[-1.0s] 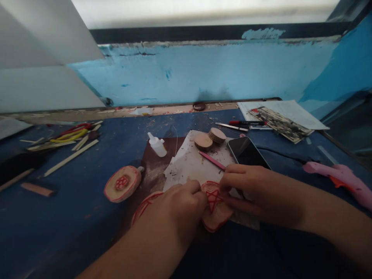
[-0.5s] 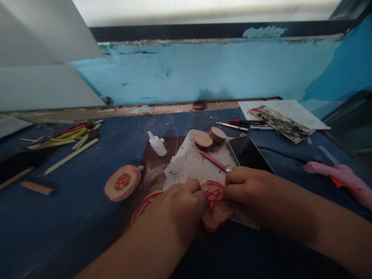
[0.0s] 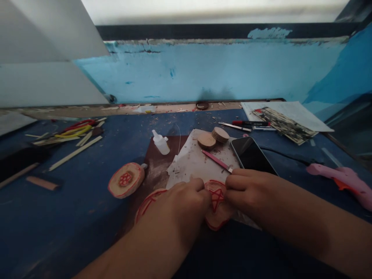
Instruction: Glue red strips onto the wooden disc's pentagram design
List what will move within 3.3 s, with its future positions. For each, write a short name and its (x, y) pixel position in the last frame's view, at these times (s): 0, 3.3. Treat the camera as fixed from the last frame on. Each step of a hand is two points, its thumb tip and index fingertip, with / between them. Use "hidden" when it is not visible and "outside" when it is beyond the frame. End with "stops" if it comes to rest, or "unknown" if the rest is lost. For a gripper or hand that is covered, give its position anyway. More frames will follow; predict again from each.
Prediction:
right hand: (239, 201)/(237, 218) (226, 201)/(226, 208)

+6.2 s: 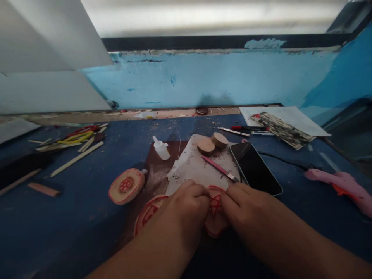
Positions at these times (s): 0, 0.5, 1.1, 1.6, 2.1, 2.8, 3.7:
small white glue bottle: (162, 150) (162, 150) (162, 150) (160, 144) (254, 185) (250, 192) (249, 186)
right hand: (236, 211)/(223, 217) (230, 209)/(230, 218) (181, 158)/(181, 148) (154, 153)/(158, 146) (249, 198)/(245, 185) (248, 201)/(240, 190) (247, 195)/(242, 183)

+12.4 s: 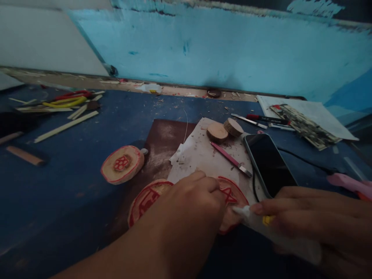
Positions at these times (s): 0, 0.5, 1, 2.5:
small white glue bottle: hidden (270, 189) (268, 182) (264, 178)

